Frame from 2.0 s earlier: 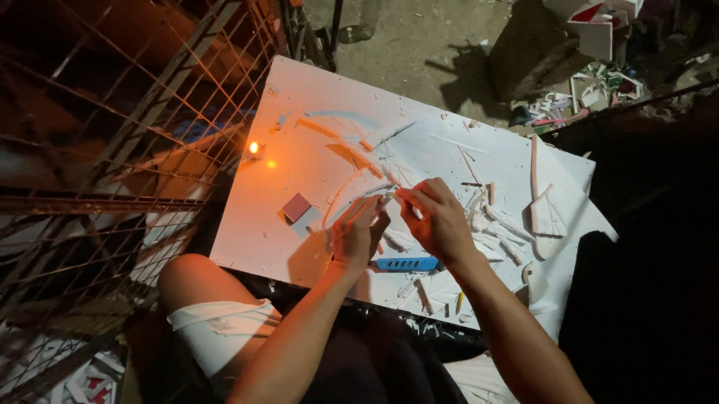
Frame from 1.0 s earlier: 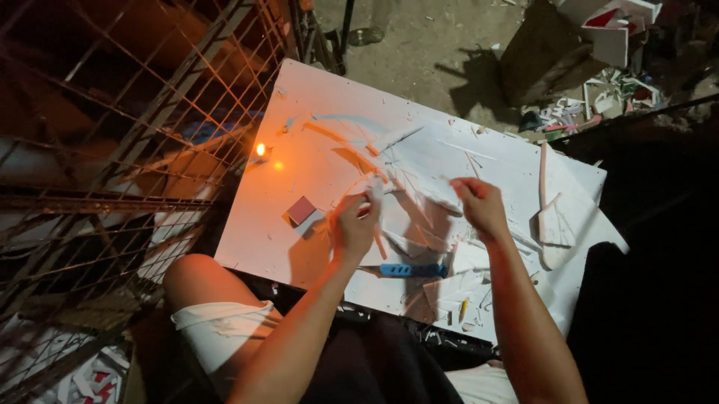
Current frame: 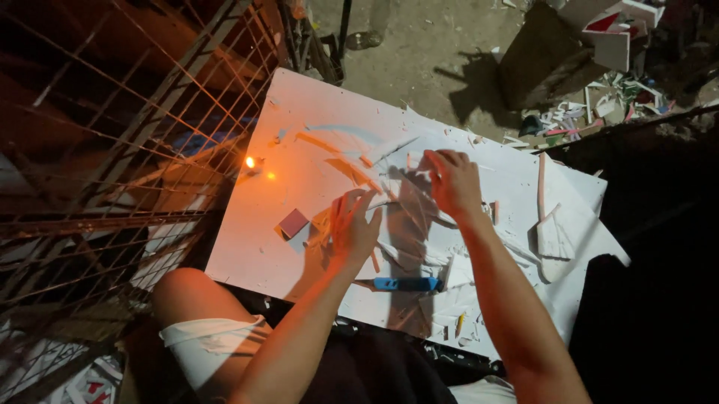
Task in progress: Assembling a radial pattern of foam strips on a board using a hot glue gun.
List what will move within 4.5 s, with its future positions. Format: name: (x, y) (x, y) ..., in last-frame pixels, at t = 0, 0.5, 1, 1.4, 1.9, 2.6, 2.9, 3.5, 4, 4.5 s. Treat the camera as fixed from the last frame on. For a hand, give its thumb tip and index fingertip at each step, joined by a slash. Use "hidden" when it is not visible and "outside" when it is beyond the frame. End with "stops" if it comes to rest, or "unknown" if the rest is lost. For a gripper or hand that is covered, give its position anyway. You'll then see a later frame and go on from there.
slender white foam leaf: (413, 172) (407, 164) (405, 162) (404, 164) (404, 164) (430, 157) stops
short pale stick: hidden hidden hidden hidden hidden hidden (450, 183) (495, 214) (382, 248) (352, 238)
left hand: (380, 208)/(374, 194) (366, 210)/(365, 195) (367, 209)/(365, 195) (367, 209)/(364, 195) (367, 211)/(365, 195) (367, 212)/(365, 196) (368, 213)/(364, 194) (312, 248)/(306, 250) stops
right hand: (430, 173)/(425, 156) (427, 171)/(414, 160) (424, 167)/(412, 160) (424, 171)/(411, 163) (405, 173)/(409, 160) (453, 182)/(455, 180) (458, 190)/(459, 193) (474, 226)/(478, 223) (390, 255)/(396, 254) (358, 244)/(368, 242)

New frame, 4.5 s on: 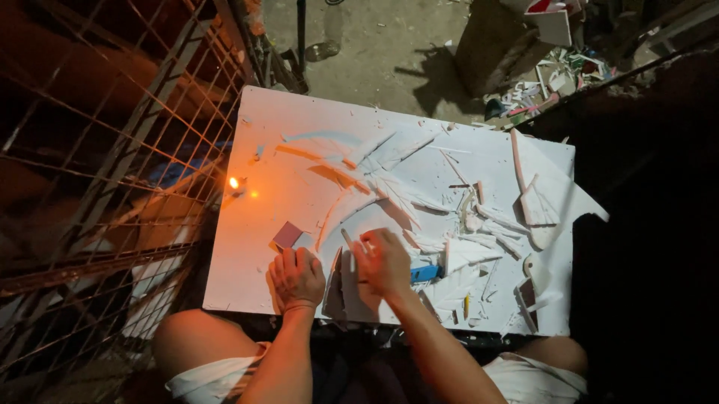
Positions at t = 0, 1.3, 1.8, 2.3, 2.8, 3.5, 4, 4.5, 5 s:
short pointed white foam leaf: (370, 147) (385, 143) (386, 141) (388, 138) (385, 142) (382, 140) (384, 147) stops
right hand: (356, 244)/(365, 240) (394, 160)/(384, 162) (394, 165)/(377, 159) (389, 169)/(375, 156) (394, 167)/(388, 171) (393, 166)/(389, 172) (431, 158)/(429, 144) (401, 174)/(394, 167) (402, 173)/(389, 169)

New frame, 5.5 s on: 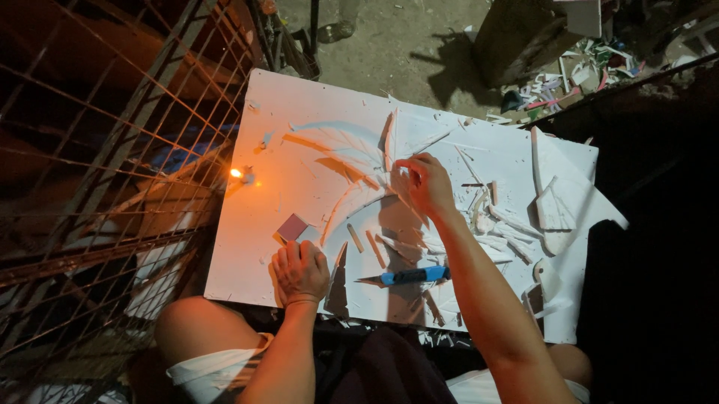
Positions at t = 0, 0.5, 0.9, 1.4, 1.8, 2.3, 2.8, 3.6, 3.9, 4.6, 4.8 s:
broad veined white foam piece: hidden hidden (476, 258) (476, 258) (481, 261) (491, 249) (470, 269) (460, 301) stops
right hand: (411, 171)/(396, 165) (400, 166)/(396, 158) (347, 193)/(347, 188) (350, 288)/(349, 282) (453, 285)/(457, 274) (475, 280)/(470, 269) (451, 281)/(452, 276) (459, 263)/(466, 262) (491, 249)/(491, 248) (517, 245)/(525, 220) (510, 245)/(514, 224)

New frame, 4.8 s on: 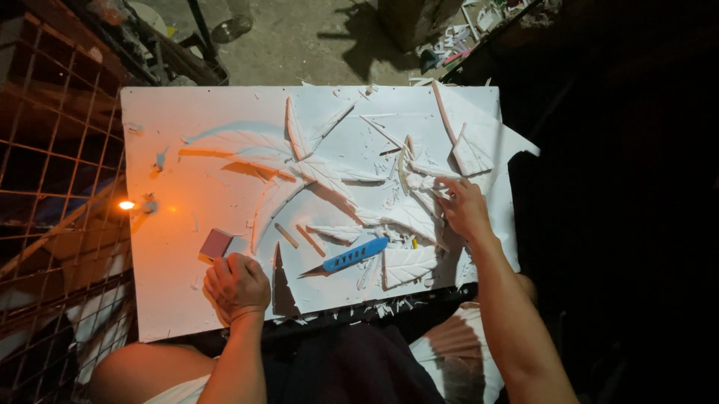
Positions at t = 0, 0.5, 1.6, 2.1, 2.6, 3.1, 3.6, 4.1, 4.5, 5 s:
small narrow white foam leaf: (428, 169) (428, 169) (415, 153) (322, 113) (272, 136) (268, 139) (267, 135) stops
right hand: (439, 200)/(438, 180) (435, 197)/(435, 180) (419, 162)/(420, 150) (330, 137)/(312, 129) (268, 128)/(261, 129) (269, 135)/(263, 138) (273, 139)/(262, 139) (281, 130)/(260, 110) (428, 170)/(427, 159) (467, 219)/(469, 207)

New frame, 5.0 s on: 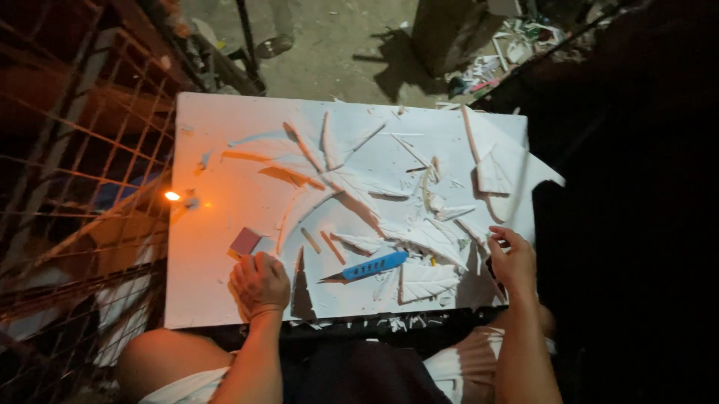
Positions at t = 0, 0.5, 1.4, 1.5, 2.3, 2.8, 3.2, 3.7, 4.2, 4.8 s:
long veined white foam leaf: (428, 240) (428, 240) (428, 240) (428, 240) (428, 240) (428, 240) (422, 234) (423, 240) (335, 212) (325, 203)
right hand: (488, 240)/(490, 228) (481, 232)/(482, 218) (469, 236)/(475, 218) (462, 239)/(468, 220) (429, 284)/(427, 253) (438, 259)/(450, 236) (431, 254)/(440, 228) (435, 265)/(443, 227) (332, 242)/(346, 203) (307, 230)/(331, 209)

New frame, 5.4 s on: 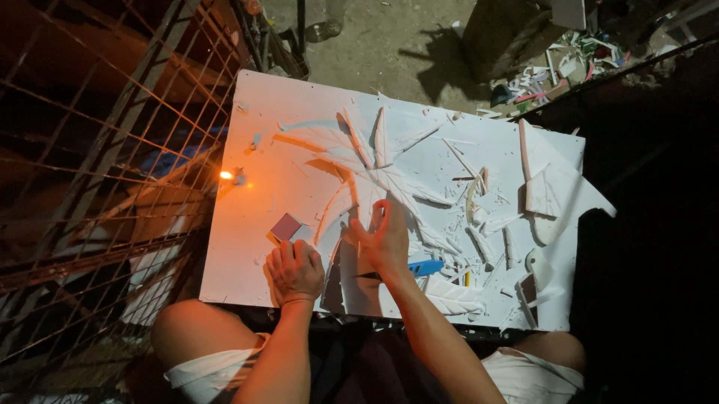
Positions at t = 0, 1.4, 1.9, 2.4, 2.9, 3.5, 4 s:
small veined white foam leaf: (339, 160) (339, 160) (339, 160) (337, 158) (421, 138) (445, 160) (445, 162)
left hand: (309, 249)/(303, 258) (309, 249)/(304, 258) (309, 249)/(304, 258) (310, 247)/(304, 259) (311, 250)/(305, 258) (353, 216)/(343, 209) (380, 214)/(357, 180)
right hand: (353, 220)/(376, 210) (352, 215)/(373, 210) (355, 207)/(375, 197) (335, 163)/(342, 152) (419, 142)/(434, 133) (436, 169)/(446, 156) (416, 201)/(408, 177)

